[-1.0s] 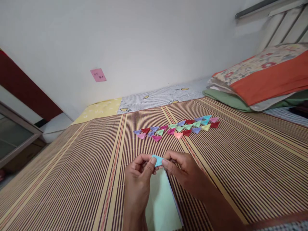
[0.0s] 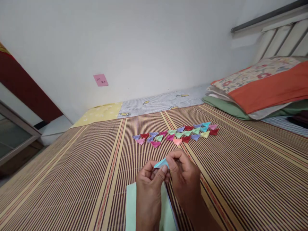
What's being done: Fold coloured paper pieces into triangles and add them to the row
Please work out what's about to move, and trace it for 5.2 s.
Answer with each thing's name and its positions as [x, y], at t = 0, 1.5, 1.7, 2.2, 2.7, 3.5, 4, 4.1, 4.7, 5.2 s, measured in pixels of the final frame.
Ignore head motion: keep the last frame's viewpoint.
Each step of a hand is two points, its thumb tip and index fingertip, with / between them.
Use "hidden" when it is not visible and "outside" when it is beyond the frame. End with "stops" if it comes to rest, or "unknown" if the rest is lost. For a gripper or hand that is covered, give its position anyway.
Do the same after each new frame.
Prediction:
light blue folded paper: [162, 164] [163, 163] [167, 165] [164, 172] [156, 164] [159, 167] [166, 163] [166, 163] [169, 166] [168, 173]
left hand: [168, 165]/[166, 169] [160, 163]/[162, 167] [162, 163]/[165, 169] [167, 167]/[167, 174] [157, 163]/[158, 170] [166, 165]/[165, 173] [166, 164]/[166, 169] [166, 165]/[166, 170] [164, 164]/[165, 173] [167, 167]/[165, 174]
right hand: [170, 156]/[169, 163] [168, 157]/[168, 164] [169, 156]/[171, 164] [164, 162]/[167, 170] [163, 165]/[165, 176] [166, 161]/[166, 169] [170, 156]/[170, 164] [170, 156]/[171, 163] [170, 158]/[172, 166] [163, 162]/[166, 170]

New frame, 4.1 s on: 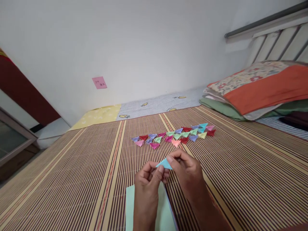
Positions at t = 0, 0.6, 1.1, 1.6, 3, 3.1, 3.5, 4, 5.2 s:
light blue folded paper: [165, 164] [168, 167] [167, 174] [159, 168] [156, 170] [157, 170] [160, 169] [161, 169] [162, 162]
left hand: [165, 165]/[165, 171] [163, 165]/[164, 173] [166, 168]/[164, 175] [158, 165]/[158, 169] [154, 164]/[153, 167] [155, 166]/[153, 167] [158, 165]/[156, 167] [160, 162]/[165, 160] [170, 167]/[169, 172]
right hand: [169, 157]/[170, 164] [168, 159]/[171, 166] [162, 163]/[165, 170] [164, 166]/[168, 175] [160, 171]/[154, 164] [160, 171]/[154, 164] [164, 168]/[157, 163] [166, 165]/[156, 165] [165, 158]/[165, 162]

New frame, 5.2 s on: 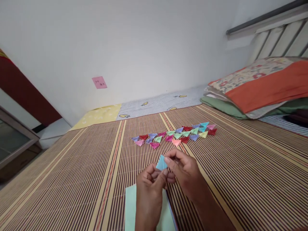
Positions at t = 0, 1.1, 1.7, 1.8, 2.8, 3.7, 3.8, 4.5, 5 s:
light blue folded paper: [162, 163] [159, 171] [159, 170] [159, 171] [159, 167] [161, 166] [161, 165] [160, 170] [160, 171]
left hand: [170, 167]/[169, 173] [158, 167]/[159, 172] [158, 167]/[156, 170] [156, 166]/[155, 170] stops
right hand: [164, 158]/[165, 163] [162, 164]/[163, 176] [163, 169]/[167, 177] [162, 169]/[167, 177] [159, 168]/[166, 179] [164, 160]/[160, 159] [165, 160]/[161, 158] [164, 164]/[160, 166] [161, 165]/[160, 167]

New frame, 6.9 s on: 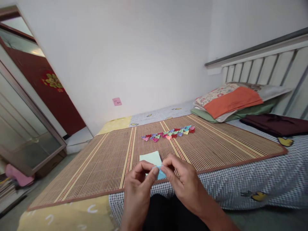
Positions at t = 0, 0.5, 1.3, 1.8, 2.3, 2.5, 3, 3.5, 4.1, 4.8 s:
light blue folded paper: [161, 173] [159, 171] [162, 177] [163, 171] [160, 169] [160, 169] [159, 167] [157, 164] [155, 165] [154, 164]
left hand: [159, 167]/[157, 173] [156, 165]/[154, 172] [163, 166]/[160, 165] [161, 173]/[161, 170] [156, 173]/[157, 170] [156, 172]/[156, 169] [156, 171]/[156, 170] [154, 166]/[154, 167] [153, 165]/[152, 167] [155, 164]/[150, 163]
right hand: [162, 165]/[164, 174] [164, 172]/[169, 182] [163, 173]/[169, 182] [166, 166]/[168, 171] [163, 176]/[163, 168] [162, 175]/[162, 170] [162, 169]/[162, 172] [160, 165]/[161, 170] [157, 163]/[158, 168] [158, 163]/[159, 168]

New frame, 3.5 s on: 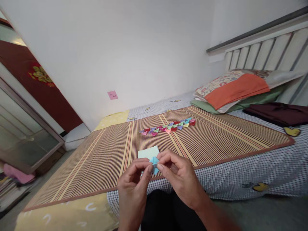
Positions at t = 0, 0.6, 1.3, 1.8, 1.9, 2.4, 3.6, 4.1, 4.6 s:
light blue folded paper: [154, 164] [152, 165] [151, 164] [152, 166] [152, 166] [156, 167] [160, 170] [161, 169] [160, 163]
left hand: [152, 166]/[152, 167] [150, 165]/[149, 167] [153, 164]/[147, 162] [153, 165]/[151, 165] [153, 164]/[151, 166] [157, 163]/[155, 165] [161, 167]/[156, 173] [160, 166]/[157, 173] [160, 165]/[159, 171]
right hand: [158, 165]/[160, 171] [154, 164]/[156, 168] [156, 163]/[157, 169] [157, 167]/[157, 169] [158, 167]/[157, 170] [158, 166]/[160, 171] [163, 165]/[167, 175] [160, 164]/[165, 173] [160, 169]/[165, 177]

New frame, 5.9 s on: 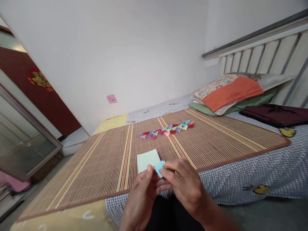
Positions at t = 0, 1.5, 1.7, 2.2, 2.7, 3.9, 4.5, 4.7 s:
light blue folded paper: [160, 169] [166, 184] [165, 186] [159, 181] [159, 179] [157, 174] stops
left hand: [154, 164]/[163, 170] [161, 173]/[169, 181] [164, 176]/[169, 185] [159, 172]/[159, 179] [161, 172]/[160, 180] [158, 173]/[157, 177] stops
right hand: [168, 171]/[160, 172] [164, 173]/[169, 179] [161, 173]/[164, 178] [166, 180]/[159, 182] [164, 181]/[159, 184] [162, 168]/[163, 173] [157, 171]/[159, 174] [157, 170]/[159, 175]

